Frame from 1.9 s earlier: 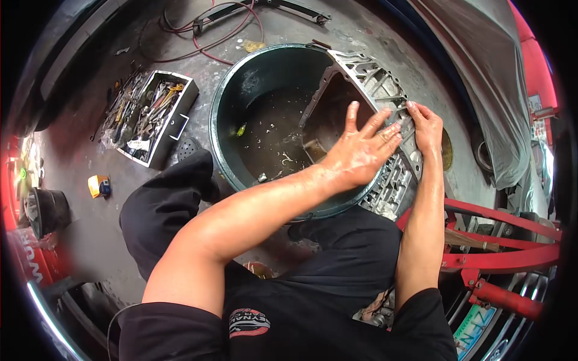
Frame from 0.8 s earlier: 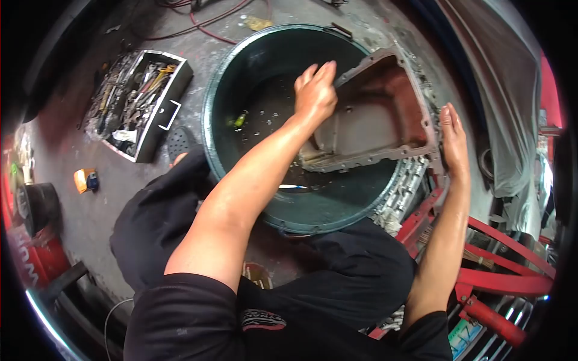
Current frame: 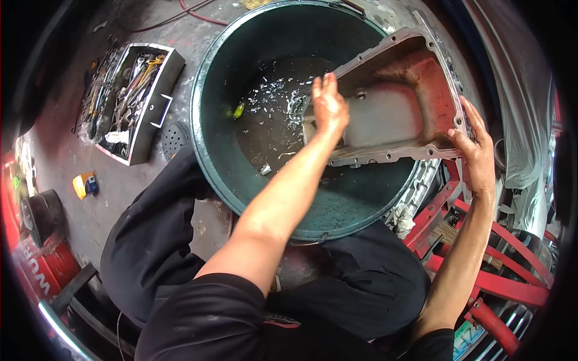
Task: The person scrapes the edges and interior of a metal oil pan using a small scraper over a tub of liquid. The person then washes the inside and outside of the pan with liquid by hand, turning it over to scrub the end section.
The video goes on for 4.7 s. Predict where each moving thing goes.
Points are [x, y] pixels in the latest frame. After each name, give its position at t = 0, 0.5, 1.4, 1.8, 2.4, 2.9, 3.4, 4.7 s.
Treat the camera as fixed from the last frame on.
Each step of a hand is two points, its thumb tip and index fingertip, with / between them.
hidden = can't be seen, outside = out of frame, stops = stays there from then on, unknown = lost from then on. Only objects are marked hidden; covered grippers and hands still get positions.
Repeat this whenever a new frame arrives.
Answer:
metal oil pan: [388, 108] [385, 101] [380, 110] [379, 107] [383, 98] [407, 92] [406, 90] [412, 91]
small dark scraper: hidden hidden hidden hidden hidden [330, 51] [355, 57] [369, 48]
left hand: [325, 93]/[320, 79] [348, 82]/[340, 65] [352, 86]/[343, 73] [354, 84]/[350, 66] [272, 67]/[275, 62] [332, 56]/[326, 54] [358, 61]/[351, 58] [369, 53]/[363, 51]
right hand: [453, 131]/[459, 100] [454, 132]/[460, 98] [454, 141]/[461, 109] [455, 136]/[462, 106] [459, 112]/[458, 89] [459, 94]/[454, 79] stops

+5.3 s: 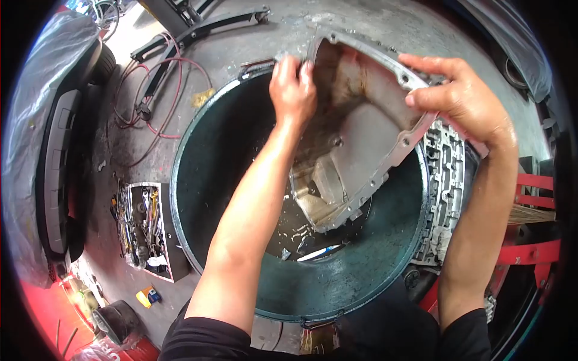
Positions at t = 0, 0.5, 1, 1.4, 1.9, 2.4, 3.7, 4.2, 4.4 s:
metal oil pan: [359, 131] [364, 130] [376, 142] [384, 143] [372, 142] [362, 155] [328, 142] [329, 153] [333, 157]
small dark scraper: [300, 65] [311, 53] [312, 46] [289, 133] hidden hidden hidden hidden hidden
left hand: [309, 66]/[300, 70] [317, 57]/[300, 48] [322, 55]/[292, 63] [293, 140]/[281, 138] [292, 145]/[308, 125] [264, 154]/[258, 128] [290, 150]/[287, 126] [272, 157]/[275, 134] [286, 109]/[302, 90]
right hand: [413, 102]/[403, 72] [412, 95]/[402, 65] [431, 102]/[415, 71] [427, 108]/[417, 75] [412, 99]/[408, 86] [411, 102]/[407, 91] [359, 102]/[375, 58] [365, 100]/[381, 64] [367, 108]/[386, 64]

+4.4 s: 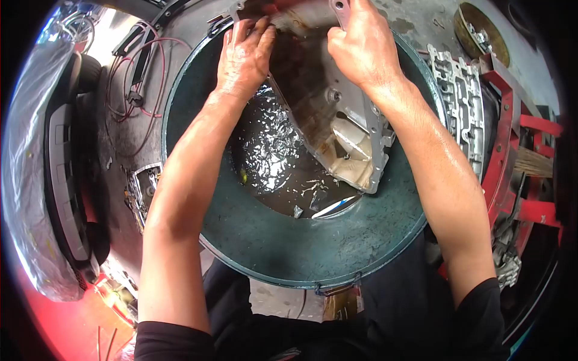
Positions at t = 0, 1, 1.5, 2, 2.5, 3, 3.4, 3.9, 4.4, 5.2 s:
metal oil pan: [321, 90] [312, 76] [322, 81] [328, 74] [337, 83] [335, 97] [333, 98] [327, 100] [323, 101] [319, 73]
left hand: [262, 51]/[275, 27] [329, 105]/[328, 99] [270, 81]/[288, 66] [280, 102]/[289, 80] [294, 128]/[304, 112] [300, 115]/[308, 94] [340, 168]/[341, 150] [325, 192]/[336, 184] [351, 138]/[353, 124] [262, 68]/[268, 48]
right hand: [349, 26]/outside [348, 28]/outside [349, 29]/outside [352, 24]/outside [337, 10]/outside [341, 20]/outside [334, 20]/outside [328, 14]/outside [349, 27]/outside [343, 25]/outside

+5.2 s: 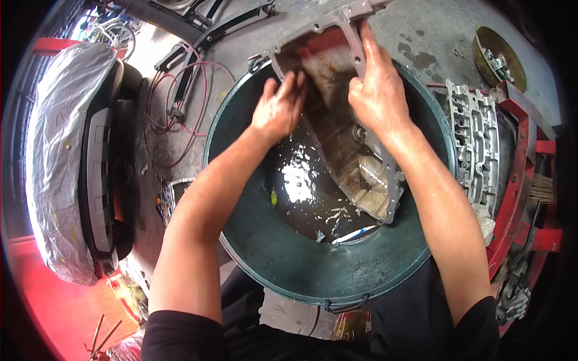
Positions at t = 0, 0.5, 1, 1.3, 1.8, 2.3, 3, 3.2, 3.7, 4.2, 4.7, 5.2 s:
left hand: [296, 106]/[301, 88] [254, 87]/[255, 65] [271, 77]/[260, 57] [294, 90]/[282, 63] [298, 98]/[306, 70] [285, 98]/[291, 75] [298, 118]/[307, 96] [326, 191]/[337, 175] [247, 232]/[241, 211] [232, 231]/[231, 222] stops
right hand: [362, 74]/[367, 24] [364, 77]/[367, 25] [362, 74]/[367, 23] [360, 77]/[365, 27] [360, 75]/[369, 24] [361, 82]/[367, 32] [367, 79]/[377, 33] [368, 74]/[380, 29] [291, 175]/[286, 128] [277, 187]/[283, 157] [283, 160]/[283, 154] [294, 103]/[303, 66]

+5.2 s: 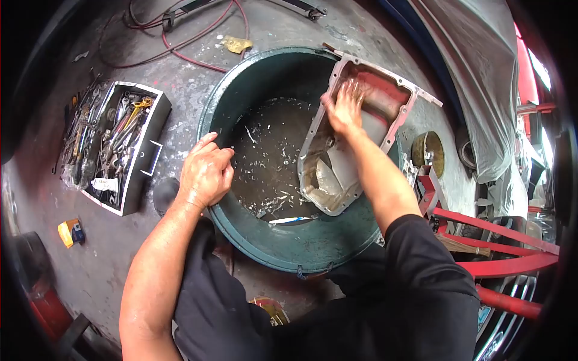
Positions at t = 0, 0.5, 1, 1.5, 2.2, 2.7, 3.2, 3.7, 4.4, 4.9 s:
metal oil pan: [357, 134] [351, 136] [366, 126] [369, 147] [379, 152] [379, 128] [383, 139] [385, 137] [410, 144] [415, 148]
small dark scraper: hidden hidden hidden hidden hidden hidden [261, 126] [281, 128] [315, 131] [316, 131]
left hand: [227, 163]/[231, 153] [227, 165]/[230, 156] [230, 163]/[226, 162] [230, 165]/[226, 163] [254, 148]/[244, 134] [260, 155]/[255, 154] [259, 134]/[256, 130] [293, 151]/[287, 157] [313, 137]/[312, 136] [316, 135]/[307, 138]
right hand: [323, 96]/[346, 80] [401, 85]/[404, 57] [437, 96]/[436, 87] [415, 198]/[419, 182] [403, 162]/[438, 118] [425, 130]/[432, 101] [430, 135]/[435, 108] [430, 139]/[439, 111] [436, 138]/[442, 113] [439, 135]/[446, 113]

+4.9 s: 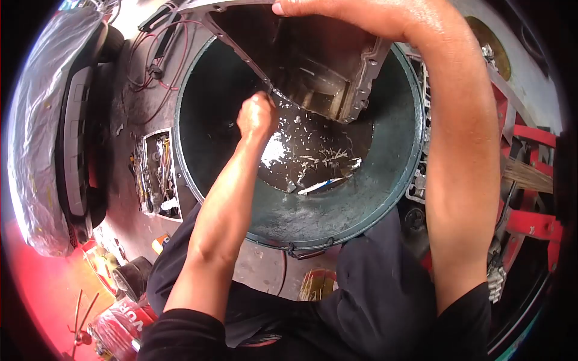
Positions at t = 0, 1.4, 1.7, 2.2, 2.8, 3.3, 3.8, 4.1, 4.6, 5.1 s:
metal oil pan: [303, 54] [200, 137] [206, 130] [265, 125] [214, 84] [238, 110] [239, 115] [238, 124] [246, 124] [246, 129]
small dark scraper: [270, 93] [127, 148] [149, 113] hidden hidden hidden hidden hidden hidden hidden
white and blue toothbrush: [320, 186] [320, 186] [320, 186] [320, 186] [305, 165] [160, 200] [183, 177] [199, 163] [165, 113] hidden
left hand: [270, 98]/[267, 105] [129, 166]/[126, 149] [142, 126]/[147, 111] [270, 161]/[265, 154] [297, 186]/[292, 181] [168, 215]/[144, 193] [204, 153]/[209, 153] [219, 187]/[215, 191] [176, 150]/[184, 141] [157, 145]/[160, 134]
right hand: [285, 7]/outside [214, 162]/[242, 15] [215, 155]/[233, 11] [231, 87]/outside [206, 82]/outside [214, 114]/outside [219, 122]/outside [227, 107]/outside [229, 78]/outside [228, 85]/outside

